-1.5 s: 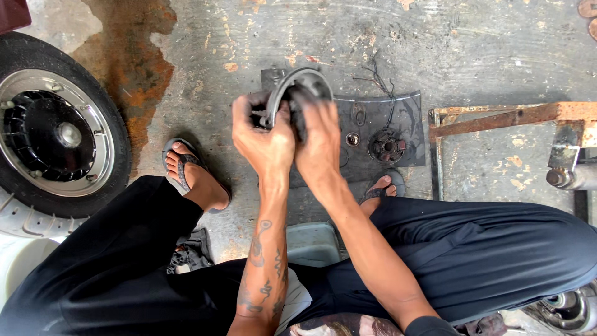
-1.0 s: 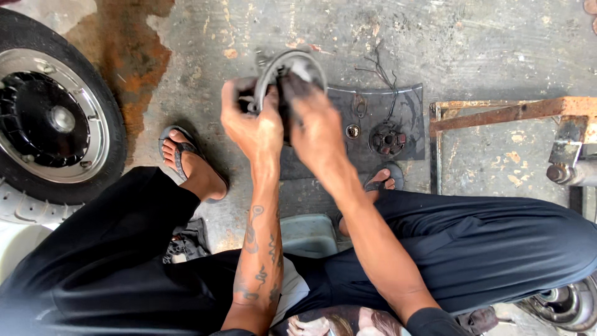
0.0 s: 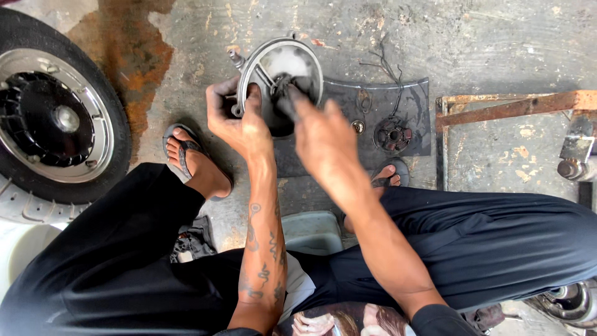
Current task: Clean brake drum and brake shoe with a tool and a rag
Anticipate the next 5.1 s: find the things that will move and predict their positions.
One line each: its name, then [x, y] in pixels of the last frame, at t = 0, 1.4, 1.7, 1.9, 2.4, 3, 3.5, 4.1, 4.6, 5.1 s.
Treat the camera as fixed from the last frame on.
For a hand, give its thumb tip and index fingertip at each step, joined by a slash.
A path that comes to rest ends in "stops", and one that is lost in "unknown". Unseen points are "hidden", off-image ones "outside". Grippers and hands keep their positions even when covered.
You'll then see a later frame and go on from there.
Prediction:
round metal drum cover with lever arm: [281, 87] [285, 86] [294, 95] [295, 90] [290, 90] [280, 91] [279, 89] [290, 86] [268, 84] [278, 92]
dirty gray rag: [285, 96] [268, 103] [311, 111] [297, 87] [276, 95] [278, 83] [280, 104] [273, 103] [386, 80] [369, 102]
left hand: [256, 89]/[244, 85] [254, 104]/[247, 86] [268, 92]/[256, 85] [272, 88]/[256, 82] [263, 88]/[252, 82] [256, 86]/[241, 82] [255, 87]/[243, 83] [259, 83]/[240, 60] [234, 80]/[230, 69] [244, 84]/[236, 77]
right hand: [300, 127]/[293, 100] [282, 131]/[267, 94] [316, 120]/[308, 99] [309, 118]/[297, 88] [296, 119]/[280, 89] [300, 121]/[288, 82] [297, 127]/[282, 96] [291, 122]/[267, 81] [399, 75]/[391, 50] [359, 89]/[357, 80]

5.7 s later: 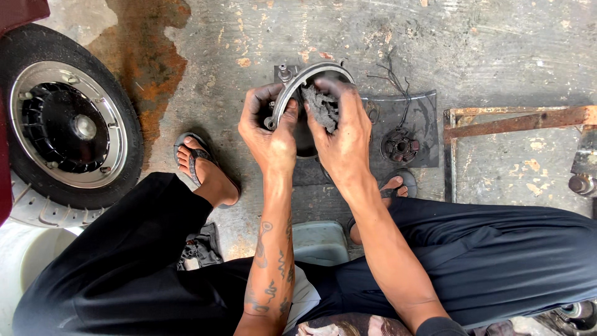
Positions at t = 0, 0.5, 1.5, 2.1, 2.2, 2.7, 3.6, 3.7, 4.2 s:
round metal drum cover with lever arm: [308, 105] [288, 119] [276, 127] [272, 127] [275, 127] [279, 124] [287, 120] [292, 120] [298, 117]
dirty gray rag: [321, 107] [342, 121] hidden hidden hidden [325, 176] [325, 176] [325, 176] hidden
small wire spring clip: hidden hidden hidden hidden hidden [329, 147] [375, 86] hidden hidden
left hand: [295, 100]/[283, 89] [270, 106]/[261, 103] [257, 121]/[252, 120] [253, 122]/[251, 118] [255, 120]/[254, 116] [256, 118]/[252, 114] [266, 110]/[261, 105] [272, 109]/[267, 103] [278, 109]/[273, 102]
right hand: [309, 105]/[315, 86] [336, 108]/[336, 88] [323, 158]/[326, 148] [316, 160]/[322, 150] [317, 161]/[321, 150] [326, 148]/[326, 148] [376, 92]/[372, 81] [353, 97]/[353, 85] [298, 113]/[299, 108]

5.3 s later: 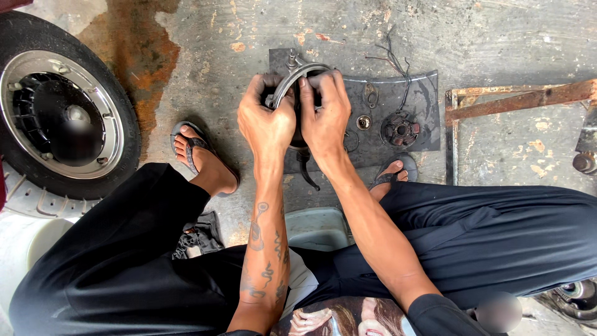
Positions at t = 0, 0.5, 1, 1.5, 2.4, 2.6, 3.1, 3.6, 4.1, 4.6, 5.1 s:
round metal drum cover with lever arm: [300, 101] [297, 98] [296, 99] [300, 100] [298, 100] [301, 101] [280, 91] [288, 92] [275, 92] [289, 90] [259, 86]
small wire spring clip: hidden hidden hidden hidden hidden hidden [286, 92] hidden hidden hidden [308, 79]
left hand: [288, 93]/[286, 86] [280, 91]/[277, 84] [282, 92]/[278, 83] [287, 93]/[284, 87] [283, 94]/[278, 84] [286, 93]/[283, 84] [258, 85]/[252, 81] [268, 86]/[263, 77] [250, 86]/[243, 79] [269, 84]/[263, 75] [234, 90]/[225, 82]
right hand: [304, 80]/[307, 90] [296, 95]/[300, 99] [295, 86]/[301, 92] [299, 84]/[302, 93] [299, 89]/[301, 95] [302, 87]/[303, 93] [295, 95]/[298, 99] [287, 100]/[293, 102] [302, 103]/[304, 106] [287, 99]/[294, 100] [316, 82]/[318, 89]

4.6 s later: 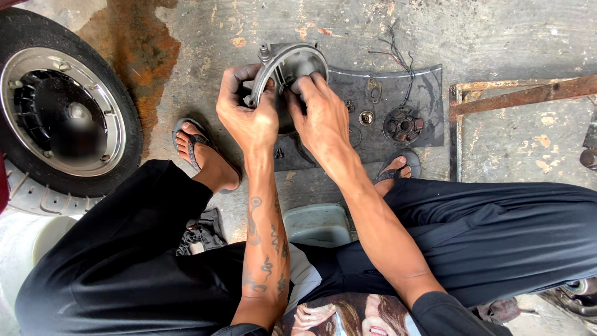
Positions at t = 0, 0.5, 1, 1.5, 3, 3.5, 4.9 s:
round metal drum cover with lever arm: [290, 87] [260, 83] [267, 80] [286, 84] [283, 83] [282, 79] [274, 76]
small wire spring clip: hidden [310, 75] [327, 65] [308, 78] [333, 61] [332, 65] [333, 74]
left hand: [270, 80]/[264, 71] [235, 87]/[226, 79] [247, 86]/[246, 72] [264, 84]/[254, 79] [279, 85]/[309, 81] [291, 77]/[307, 79] [258, 76]/[264, 71]
right hand: [289, 96]/[295, 97] [317, 78]/[319, 86] [336, 64]/[338, 78] [316, 81]/[315, 85] [340, 62]/[334, 68] [341, 65]/[337, 71] [347, 72]/[344, 75]

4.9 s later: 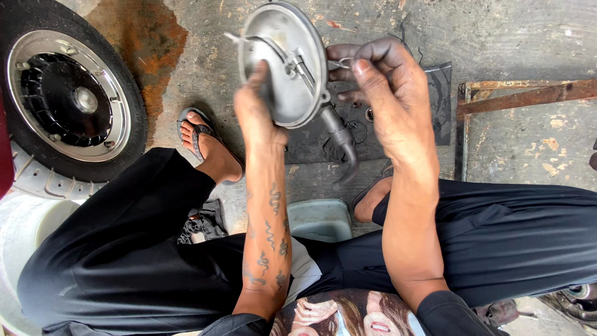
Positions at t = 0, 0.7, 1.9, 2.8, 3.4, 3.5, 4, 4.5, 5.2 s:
round metal drum cover with lever arm: [283, 65] [298, 60] [298, 70] [298, 60] [313, 66] [308, 67] [290, 66] [291, 66] [278, 77]
small wire spring clip: [345, 63] [323, 72] [324, 70] [313, 64] [304, 67] [310, 71] [337, 67] [354, 63] hidden
left hand: [266, 64]/[273, 60] [302, 59]/[274, 40] [299, 60]/[275, 33] [258, 55]/[268, 55] [281, 53]/[289, 55] [272, 54]/[281, 55] [249, 41]/[258, 53] [250, 50]/[261, 47] [247, 62]/[252, 60]
right hand: [359, 61]/[356, 64] [326, 72]/[321, 77] [329, 74]/[321, 81] [325, 67]/[325, 66] [315, 71]/[314, 71] [323, 73]/[320, 74] [350, 66]/[347, 74] [372, 61]/[367, 69] [348, 85]/[345, 89]

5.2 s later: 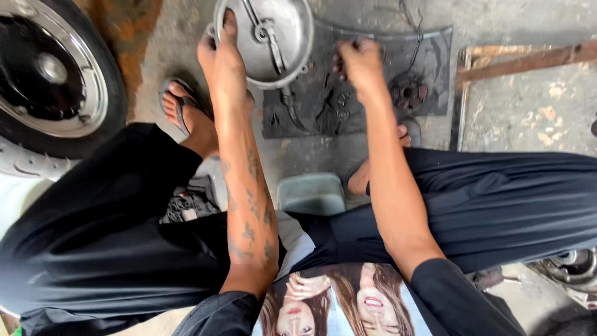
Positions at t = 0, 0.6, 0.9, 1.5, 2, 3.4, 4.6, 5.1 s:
round metal drum cover with lever arm: [264, 37] [257, 60] [265, 62] [273, 47] [275, 36] [268, 62] [275, 50] [289, 45]
dirty gray rag: [326, 117] [326, 117] [328, 119] outside outside [286, 53] [278, 33] [300, 29]
left hand: [227, 18]/[234, 18] [229, 47]/[224, 59] [239, 45]/[230, 57] [244, 28]/[235, 43] [245, 23]/[251, 24] [257, 50]/[248, 49] [256, 43]/[252, 43] [287, 37]/[259, 33]
right hand: [341, 49]/[338, 54] [327, 105]/[331, 102] [323, 112]/[330, 108] [350, 23]/[347, 12] [285, 57]/[281, 41] [298, 55]/[300, 41] [275, 66]/[276, 56] [292, 57]/[289, 51]

